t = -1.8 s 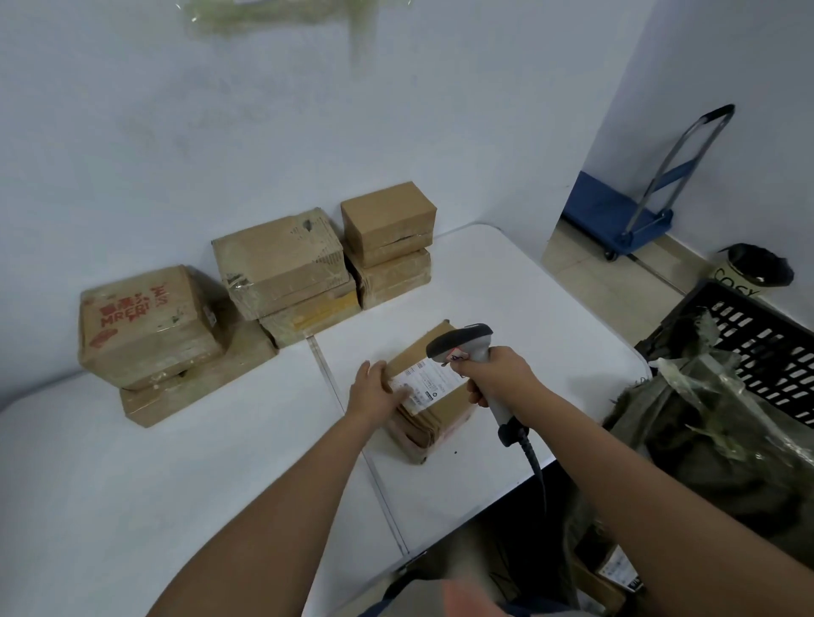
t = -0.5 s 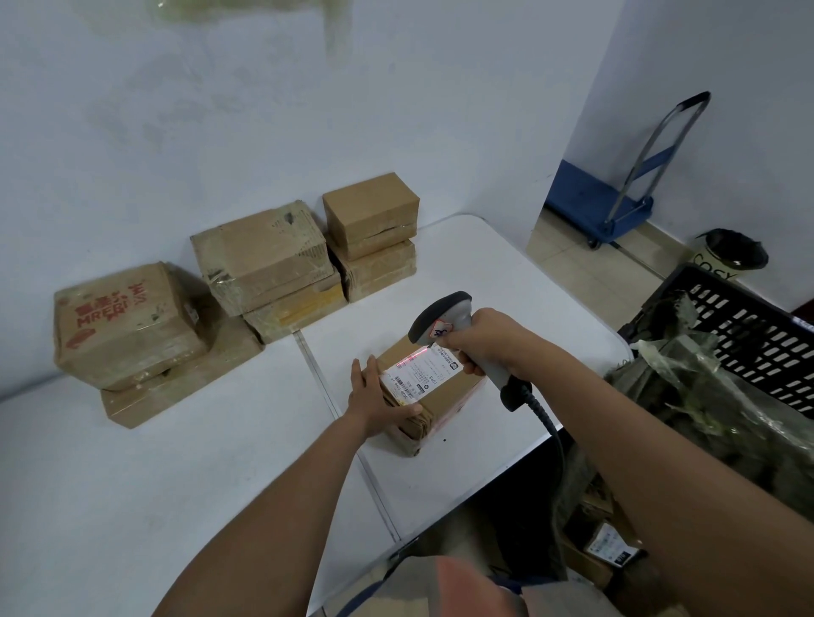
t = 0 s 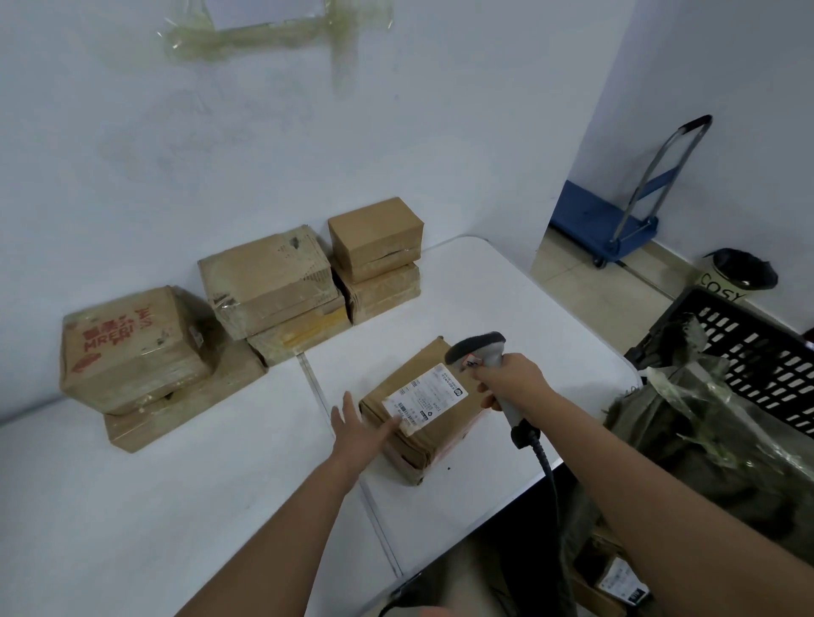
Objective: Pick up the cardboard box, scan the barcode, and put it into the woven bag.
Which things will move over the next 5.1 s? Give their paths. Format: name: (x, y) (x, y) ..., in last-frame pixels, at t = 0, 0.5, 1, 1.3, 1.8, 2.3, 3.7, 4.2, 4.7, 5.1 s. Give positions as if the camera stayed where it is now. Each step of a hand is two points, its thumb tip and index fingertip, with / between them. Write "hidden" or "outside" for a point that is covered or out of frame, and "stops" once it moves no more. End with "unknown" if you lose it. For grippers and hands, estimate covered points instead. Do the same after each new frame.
handheld barcode scanner: (487, 361) (489, 379) (568, 403) (744, 470) outside outside outside outside outside (646, 428)
cardboard box with white label and pink side: (426, 407) (420, 392) (493, 388) (645, 423) outside outside outside outside outside outside
left hand: (403, 415)/(347, 390) (406, 415)/(366, 410) (451, 407)/(406, 388) (563, 440)/(515, 408) (716, 581)/(622, 523) (721, 568)/(629, 529) outside/(746, 580) outside/(761, 590) (698, 581)/(678, 524) (530, 469)/(531, 451)
right hand: (469, 367)/(479, 381) (469, 381)/(476, 395) (547, 404)/(549, 415) (719, 461)/(715, 468) outside outside outside outside outside (628, 427)/(628, 442)

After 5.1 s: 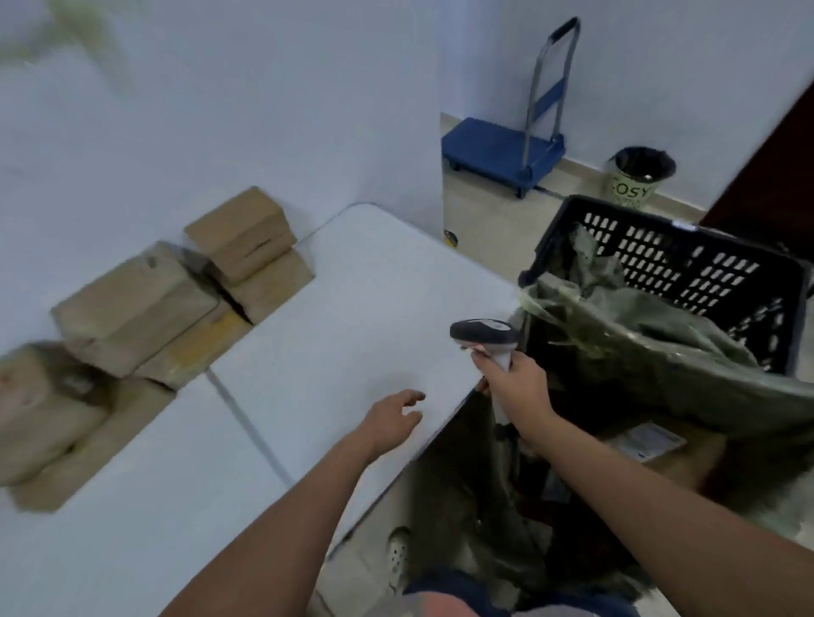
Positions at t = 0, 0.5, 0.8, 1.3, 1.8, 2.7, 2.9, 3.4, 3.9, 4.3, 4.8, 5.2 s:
handheld barcode scanner: (493, 349) (259, 280) (248, 276) (237, 291) (242, 295) (334, 332) (348, 339) (356, 353) (358, 337) (325, 330) (308, 321) (311, 321)
cardboard box marked 3-1-13: (134, 308) (134, 308) (134, 308) (153, 306) (154, 310) (269, 389) (279, 406) (275, 392) (296, 392) (294, 392) (289, 392) (288, 392)
left hand: (417, 415)/(421, 398) (178, 377)/(187, 353) (150, 322)/(129, 283) (140, 322)/(129, 278) (149, 337)/(135, 281) (238, 381)/(258, 386) (254, 400)/(269, 402) (330, 390)/(263, 365) (288, 407)/(259, 396) stops
right hand: (476, 352)/(483, 365) (240, 286)/(260, 298) (229, 282)/(250, 294) (222, 299)/(240, 308) (226, 304)/(242, 314) (318, 338)/(327, 353) (335, 346)/(342, 360) (341, 361)/(349, 374) (341, 348)/(350, 363) (307, 342)/(323, 358) (290, 335)/(306, 347) (293, 334)/(308, 346)

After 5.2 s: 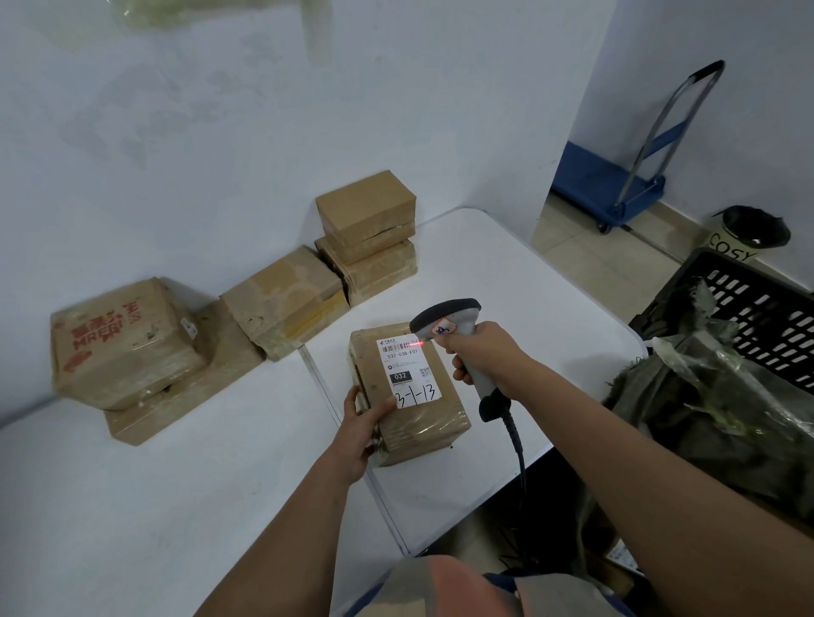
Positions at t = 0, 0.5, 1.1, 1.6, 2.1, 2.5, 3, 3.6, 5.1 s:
handheld barcode scanner: (459, 326) (525, 352) (790, 442) outside outside outside (793, 459) (520, 295) (441, 321)
cardboard box marked 3-1-13: (407, 391) (410, 378) (645, 415) (779, 568) (688, 469) (702, 471) (690, 460) stops
cardboard box with yellow tape and 032 label: (284, 302) (284, 302) (284, 302) (284, 302) (284, 302) (284, 302) (284, 302) (284, 302) (344, 350)
green woven bag: (710, 458) (710, 458) (710, 458) (710, 458) (710, 458) (710, 458) (766, 542) (697, 458) (697, 458)
left hand: (396, 399)/(365, 386) (391, 392)/(382, 383) (618, 435)/(591, 417) (727, 532)/(699, 538) (689, 469)/(635, 470) (679, 478)/(659, 467) (634, 479)/(633, 467) (411, 367)/(420, 361) (337, 349)/(294, 344)
right hand: (438, 335)/(450, 351) (499, 358)/(504, 368) (748, 432)/(742, 440) outside outside outside (774, 470)/(779, 482) (500, 300)/(500, 313) (420, 328)/(427, 344)

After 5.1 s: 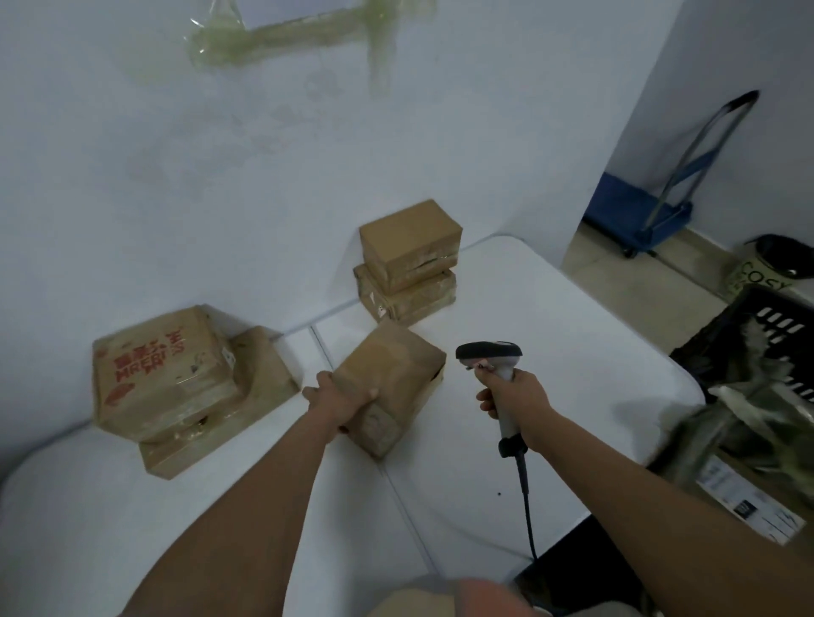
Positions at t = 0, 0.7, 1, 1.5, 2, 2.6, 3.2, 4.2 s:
handheld barcode scanner: (499, 364) (556, 395) (576, 402) (577, 406) (570, 386) (582, 376) (571, 374) (624, 455)
cardboard box with yellow tape and 032 label: (387, 385) (451, 384) (456, 384) (465, 403) (487, 419) (501, 413) (501, 414) (516, 417)
left hand: (384, 386)/(335, 377) (435, 465)/(429, 452) (422, 446)/(418, 446) (470, 425)/(460, 411) (498, 442)/(470, 449) (507, 437)/(485, 448) (507, 436)/(484, 448) (514, 453)/(504, 454)
right hand: (476, 370)/(482, 387) (535, 394)/(533, 417) (554, 404)/(552, 421) (556, 406)/(553, 424) (545, 391)/(551, 412) (554, 378)/(569, 402) (544, 376)/(554, 398) (588, 450)/(587, 447)

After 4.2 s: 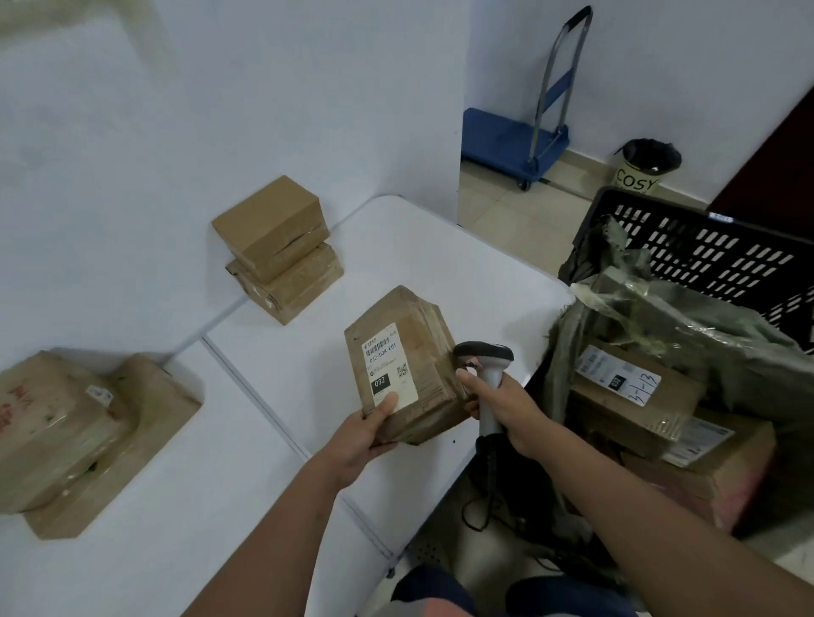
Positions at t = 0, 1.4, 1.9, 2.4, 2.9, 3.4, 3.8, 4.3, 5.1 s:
handheld barcode scanner: (488, 369) outside (800, 447) (683, 449) (648, 455) (584, 420) (634, 424) (620, 392) (369, 230)
cardboard box with yellow tape and 032 label: (407, 365) (721, 449) (717, 461) (651, 511) (595, 487) (566, 464) (582, 469) (582, 469) hidden
green woven bag: (668, 426) (685, 430) (702, 446) (705, 471) (719, 470) (715, 453) (710, 447) (697, 449) (648, 385)
left hand: (397, 398)/(400, 402) (570, 441)/(563, 441) (530, 451)/(526, 454) (539, 437)/(538, 451) (552, 439)/(537, 451) (549, 441)/(542, 458) (549, 451)/(540, 466) (541, 459)/(528, 454) (269, 294)/(259, 276)
right hand: (454, 374)/(462, 372) (801, 468)/(743, 464) (761, 459)/(752, 447) (657, 477)/(675, 454) (626, 471)/(644, 461) (566, 427)/(580, 422) (614, 432)/(623, 424) (604, 405)/(601, 406) (354, 242)/(360, 253)

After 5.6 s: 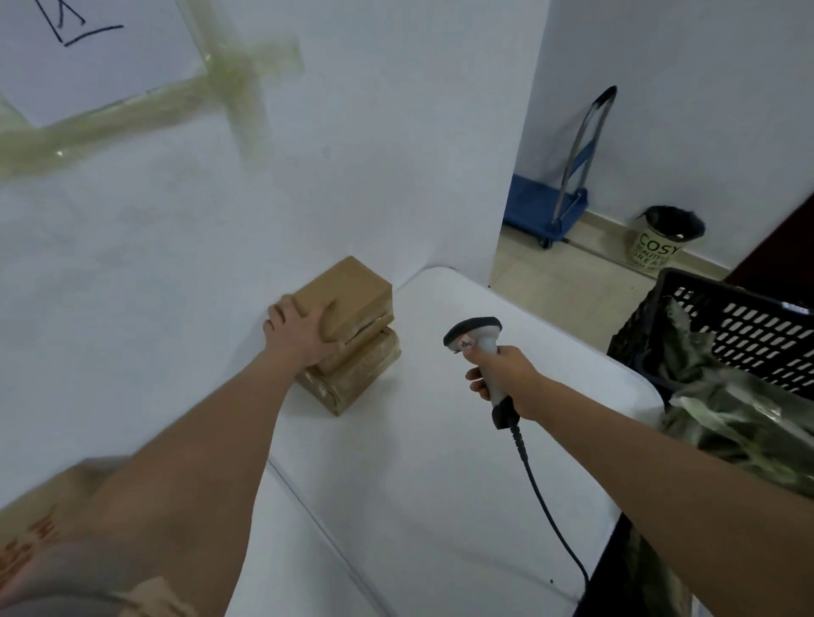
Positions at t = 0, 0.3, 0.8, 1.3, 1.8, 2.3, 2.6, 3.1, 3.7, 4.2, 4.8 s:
handheld barcode scanner: (481, 343) (491, 356) (518, 413) (559, 495) (566, 500) (557, 510) (554, 508) (555, 497) (690, 494) outside outside
small brown cardboard box: (341, 309) (341, 315) (393, 436) (443, 536) (455, 510) (455, 493) (454, 492) (455, 488) (468, 494) (733, 535) outside
left hand: (345, 344)/(327, 297) (344, 354)/(326, 301) (349, 431)/(360, 440) (401, 567)/(402, 577) (490, 569)/(451, 542) (491, 544)/(442, 527) (490, 541)/(438, 527) (487, 546)/(440, 527) (516, 540)/(460, 473) (753, 578)/(684, 507) outside/(759, 565)
right hand: (463, 347)/(470, 362) (470, 356)/(479, 374) (494, 416)/(500, 436) (537, 500)/(544, 523) (546, 509)/(562, 531) (535, 523)/(563, 544) (534, 525)/(560, 543) (536, 511)/(560, 533) (663, 487)/(672, 527) outside outside

